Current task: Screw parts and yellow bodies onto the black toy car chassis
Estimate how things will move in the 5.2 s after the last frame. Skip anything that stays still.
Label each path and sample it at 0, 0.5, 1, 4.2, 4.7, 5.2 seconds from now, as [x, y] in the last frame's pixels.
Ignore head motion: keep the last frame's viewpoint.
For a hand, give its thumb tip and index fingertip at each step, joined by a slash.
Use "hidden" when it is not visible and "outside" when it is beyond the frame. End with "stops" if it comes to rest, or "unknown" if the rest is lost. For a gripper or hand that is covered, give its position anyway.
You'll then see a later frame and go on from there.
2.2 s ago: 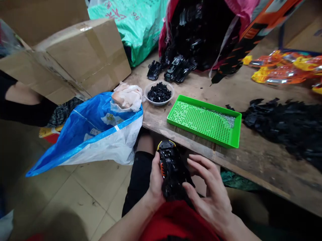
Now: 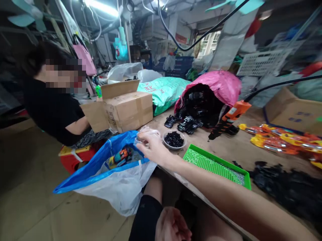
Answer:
yellow car body with orange cage: hidden hidden hidden [293, 233] [269, 220] outside
right hand: [138, 144]/[138, 144] [181, 134]/[178, 131] [188, 125]/[181, 120] [294, 221]/[281, 216] [266, 220]/[270, 210] outside/[245, 225]

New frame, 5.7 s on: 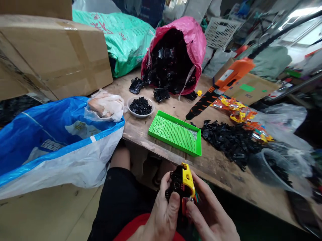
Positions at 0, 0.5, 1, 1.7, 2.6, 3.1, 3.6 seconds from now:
black toy car chassis: [177, 189] [187, 195] [190, 199] [186, 197] [184, 196] [183, 193] [176, 190]
yellow car body with orange cage: [189, 187] [204, 189] [203, 189] [196, 184] [192, 184] [192, 180] [187, 181]
left hand: [175, 192]/[171, 171] [198, 219]/[170, 175] [207, 222]/[171, 179] [185, 203]/[169, 177] [183, 204]/[166, 179] [184, 202]/[168, 178] [181, 202]/[162, 170]
right hand: [190, 200]/[191, 175] [204, 208]/[200, 185] [209, 199]/[195, 187] [192, 182]/[187, 185] [189, 190]/[182, 187] [187, 183]/[184, 181] [193, 181]/[183, 179]

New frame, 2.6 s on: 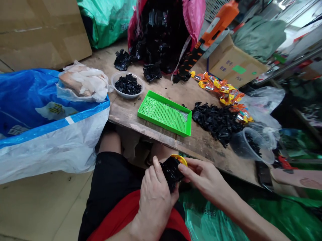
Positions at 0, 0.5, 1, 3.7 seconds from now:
black toy car chassis: [172, 172] [171, 170] [164, 168] [187, 185]
yellow car body with orange cage: [180, 161] [180, 158] [175, 159] [184, 191]
left hand: [171, 178]/[155, 158] [171, 177]/[157, 157] [169, 177]/[151, 150] [183, 177]/[191, 180]
right hand: [177, 166]/[171, 164] [175, 160]/[172, 159] [181, 157]/[171, 158] [201, 173]/[184, 168]

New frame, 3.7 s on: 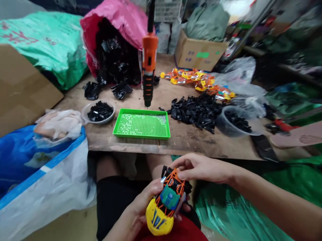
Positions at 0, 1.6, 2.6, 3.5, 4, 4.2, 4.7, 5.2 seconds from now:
black toy car chassis: [171, 194] hidden hidden [162, 186] [161, 188] [162, 188] [163, 190] [165, 191]
yellow car body with orange cage: [167, 202] hidden hidden [160, 192] [159, 193] [160, 192] [163, 197] [164, 199]
small black plastic spoiler: hidden hidden [183, 135] [181, 140] [180, 142] [175, 163] [168, 164] [168, 164]
right hand: [175, 179]/[166, 176] [183, 101]/[181, 99] [190, 134]/[189, 136] [185, 140]/[180, 141] [180, 146]/[178, 144] [172, 164]/[171, 157] [166, 167]/[165, 164] [168, 167]/[166, 165]

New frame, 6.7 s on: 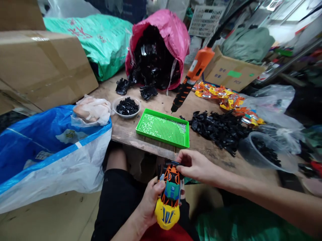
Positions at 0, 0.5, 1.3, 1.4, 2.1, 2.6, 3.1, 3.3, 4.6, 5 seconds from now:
black toy car chassis: [170, 191] [165, 175] [162, 171] [162, 170] [162, 171] [162, 170] [161, 169] [161, 169] [163, 172] [162, 172]
yellow car body with orange cage: [170, 196] [165, 181] [161, 175] [161, 175] [162, 175] [162, 174] [161, 173] [161, 172] [162, 177] [162, 177]
small black plastic spoiler: [173, 163] [167, 153] [163, 151] [164, 151] [164, 151] [163, 151] stops
orange electric screwdriver: [193, 78] [193, 78] [186, 79] [182, 82] [165, 90] [157, 93] [155, 95] [155, 94] [176, 121] [171, 123]
left hand: [165, 181]/[174, 178] [159, 168]/[171, 168] [157, 164]/[167, 160] [156, 163]/[166, 161] [155, 164]/[167, 166] [155, 163]/[167, 165] [155, 162]/[166, 163] [154, 162]/[167, 163] stops
right hand: [176, 170]/[177, 166] [179, 93]/[190, 76] [173, 90]/[175, 88] [170, 95]/[173, 92] [158, 97]/[162, 99] [152, 99]/[155, 102] [151, 100]/[154, 103] [150, 100]/[154, 103] [168, 126]/[173, 130] [163, 129]/[168, 132]

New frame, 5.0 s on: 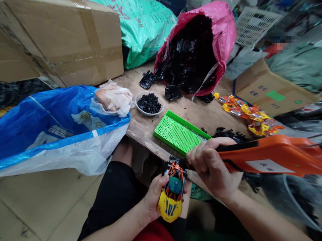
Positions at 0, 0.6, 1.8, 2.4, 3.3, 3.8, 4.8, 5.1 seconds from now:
orange electric screwdriver: [252, 157] [230, 146] [215, 108] [203, 107] [214, 104] [266, 152] [246, 153] [236, 146]
left hand: [169, 174]/[180, 180] [170, 174]/[179, 179] [169, 174]/[178, 182] [168, 174]/[177, 179] [168, 174]/[175, 180] [171, 176]/[177, 181] [174, 177]/[178, 183] [175, 177]/[178, 183]
right hand: [204, 147]/[209, 153] [192, 141]/[198, 145] [194, 103]/[197, 107] [187, 101]/[189, 105] [193, 99]/[197, 104] [226, 136]/[232, 151] [205, 146]/[209, 153] [201, 141]/[207, 146]

